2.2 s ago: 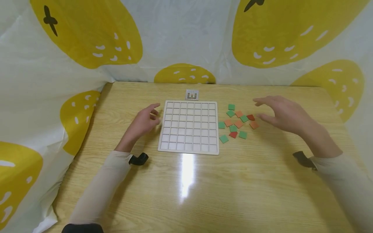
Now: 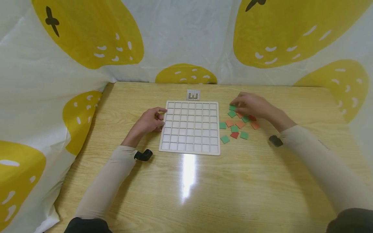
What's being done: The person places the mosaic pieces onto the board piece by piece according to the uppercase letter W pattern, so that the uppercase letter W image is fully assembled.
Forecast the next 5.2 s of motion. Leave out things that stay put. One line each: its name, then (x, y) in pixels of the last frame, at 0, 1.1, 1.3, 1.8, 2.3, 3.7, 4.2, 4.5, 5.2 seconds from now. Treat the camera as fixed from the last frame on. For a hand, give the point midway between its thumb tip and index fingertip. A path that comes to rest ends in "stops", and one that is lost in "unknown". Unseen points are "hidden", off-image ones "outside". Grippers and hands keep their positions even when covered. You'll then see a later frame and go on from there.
green square mosaic tile: (233, 108) (234, 108) (235, 108) (236, 107) (236, 105) (223, 108) (218, 110) (215, 111) (210, 114)
right hand: (238, 108) (239, 109) (240, 109) (241, 108) (242, 107) (228, 108) (222, 111) (220, 112) (215, 115)

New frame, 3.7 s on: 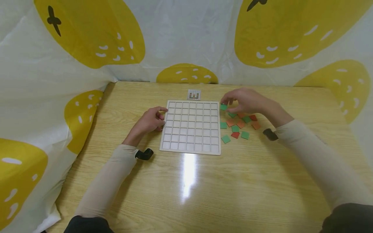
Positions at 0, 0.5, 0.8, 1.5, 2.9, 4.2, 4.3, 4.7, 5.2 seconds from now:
green square mosaic tile: (224, 107) (219, 109) (216, 111) (211, 113) (207, 118) stops
right hand: (229, 108) (223, 110) (221, 112) (216, 114) (211, 118) (226, 119) (227, 119) (232, 122) (236, 124)

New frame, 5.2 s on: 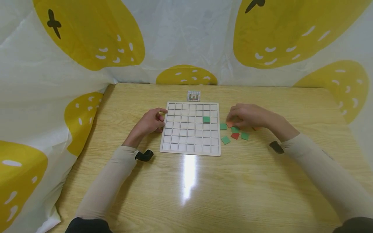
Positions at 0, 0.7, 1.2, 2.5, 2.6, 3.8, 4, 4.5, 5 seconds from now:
orange square mosaic tile: (230, 124) (230, 123) (231, 122) (229, 119) (228, 119) (217, 119) (215, 120) (212, 122) (209, 124)
right hand: (235, 124) (236, 124) (237, 123) (235, 121) (234, 120) (222, 121) (220, 122) (216, 124) (213, 125)

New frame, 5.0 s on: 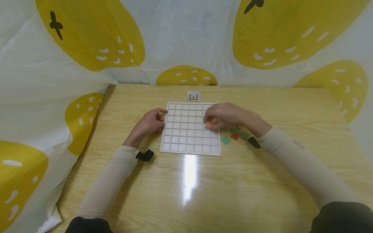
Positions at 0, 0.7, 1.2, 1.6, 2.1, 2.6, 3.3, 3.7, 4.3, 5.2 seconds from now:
right hand: (213, 125) (211, 126) (213, 126) (219, 125) (226, 123) (233, 123) (240, 123) (241, 120) (238, 115) (238, 116)

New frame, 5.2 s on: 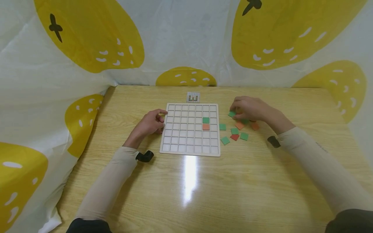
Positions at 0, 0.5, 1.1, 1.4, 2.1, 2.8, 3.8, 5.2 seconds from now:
green square mosaic tile: (232, 115) (231, 114) (231, 114) (231, 113) (230, 116) (227, 119) (218, 124) (208, 132)
right hand: (237, 116) (237, 116) (237, 116) (237, 116) (236, 118) (232, 121) (223, 126) (212, 133)

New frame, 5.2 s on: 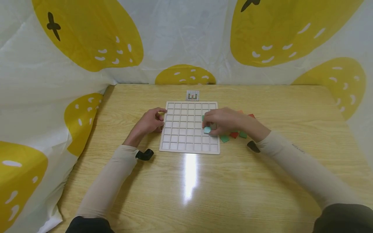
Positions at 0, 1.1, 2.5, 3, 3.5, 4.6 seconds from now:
right hand: (211, 131) (217, 130) (238, 136) (235, 132) (238, 132) (235, 135)

